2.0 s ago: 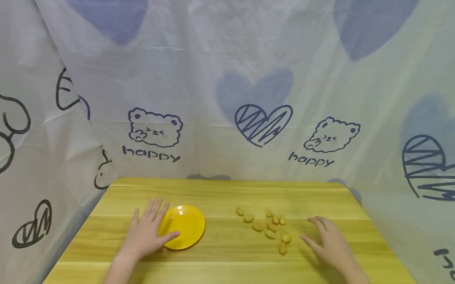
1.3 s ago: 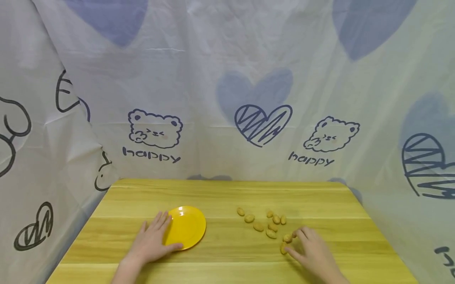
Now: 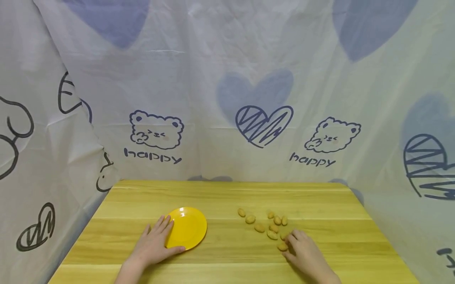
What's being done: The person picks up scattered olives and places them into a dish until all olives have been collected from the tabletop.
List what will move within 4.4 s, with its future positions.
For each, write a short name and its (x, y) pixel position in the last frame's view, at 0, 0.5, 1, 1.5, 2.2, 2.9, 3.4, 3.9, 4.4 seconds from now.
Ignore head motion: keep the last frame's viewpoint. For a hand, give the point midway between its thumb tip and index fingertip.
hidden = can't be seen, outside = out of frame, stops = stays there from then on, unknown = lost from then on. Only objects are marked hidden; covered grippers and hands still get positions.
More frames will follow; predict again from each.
tan olive: (282, 246) (281, 245) (268, 237) (255, 230) (236, 228) (218, 226) (205, 221) (196, 217) (190, 213)
right hand: (279, 244) (277, 243) (265, 233) (252, 228) (234, 224) (217, 222) (206, 217) (197, 214) (192, 210)

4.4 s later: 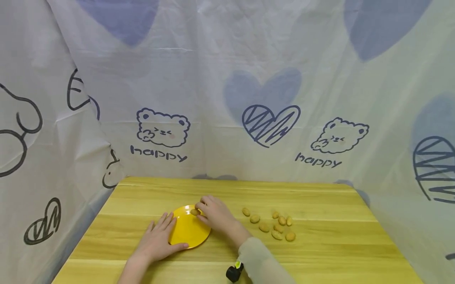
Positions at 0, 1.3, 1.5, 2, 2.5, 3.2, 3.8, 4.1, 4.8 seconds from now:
right hand: (196, 209) (189, 209) (189, 209) (193, 209) (197, 213) (205, 212) (218, 205) (227, 200) (240, 199)

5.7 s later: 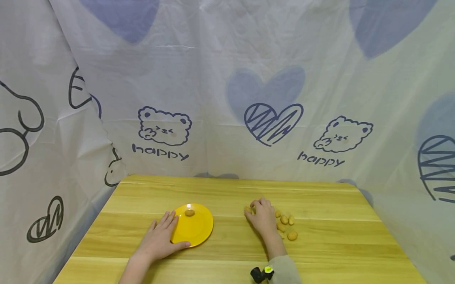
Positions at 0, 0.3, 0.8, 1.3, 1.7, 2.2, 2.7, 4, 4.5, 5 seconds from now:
tan olive: (248, 210) (248, 210) (246, 209) (242, 209) (237, 207) (229, 207) (219, 207) (204, 218) (202, 217) (200, 214)
right hand: (245, 206) (245, 208) (243, 207) (238, 206) (235, 205) (228, 204) (218, 204) (203, 214) (202, 213) (200, 211)

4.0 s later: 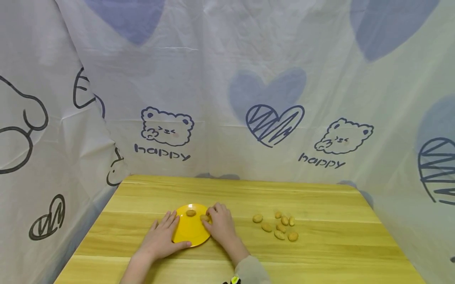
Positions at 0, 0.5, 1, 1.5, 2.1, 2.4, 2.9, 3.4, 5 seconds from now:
right hand: (204, 214) (203, 213) (201, 211) (200, 211) (203, 209) (208, 208) (219, 206) (236, 202) (254, 211)

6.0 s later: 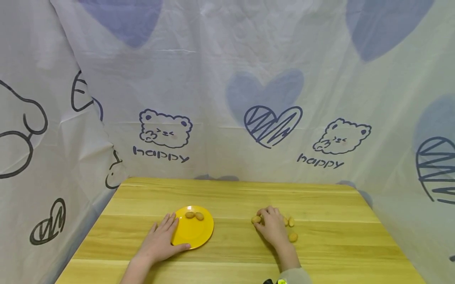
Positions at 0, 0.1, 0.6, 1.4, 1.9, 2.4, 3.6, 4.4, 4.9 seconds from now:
tan olive: (256, 219) (256, 219) (252, 218) (240, 215) (231, 216) (224, 218) (202, 219) (193, 220) (192, 221)
right hand: (252, 216) (252, 216) (248, 215) (238, 213) (230, 213) (222, 215) (201, 216) (193, 217) (192, 217)

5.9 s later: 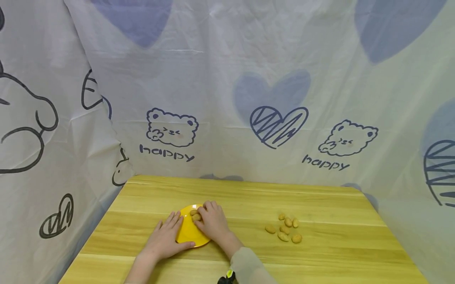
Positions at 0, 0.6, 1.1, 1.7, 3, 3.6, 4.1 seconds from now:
right hand: (196, 213) (198, 212) (205, 210) (214, 212) (251, 216) (263, 219) (267, 224)

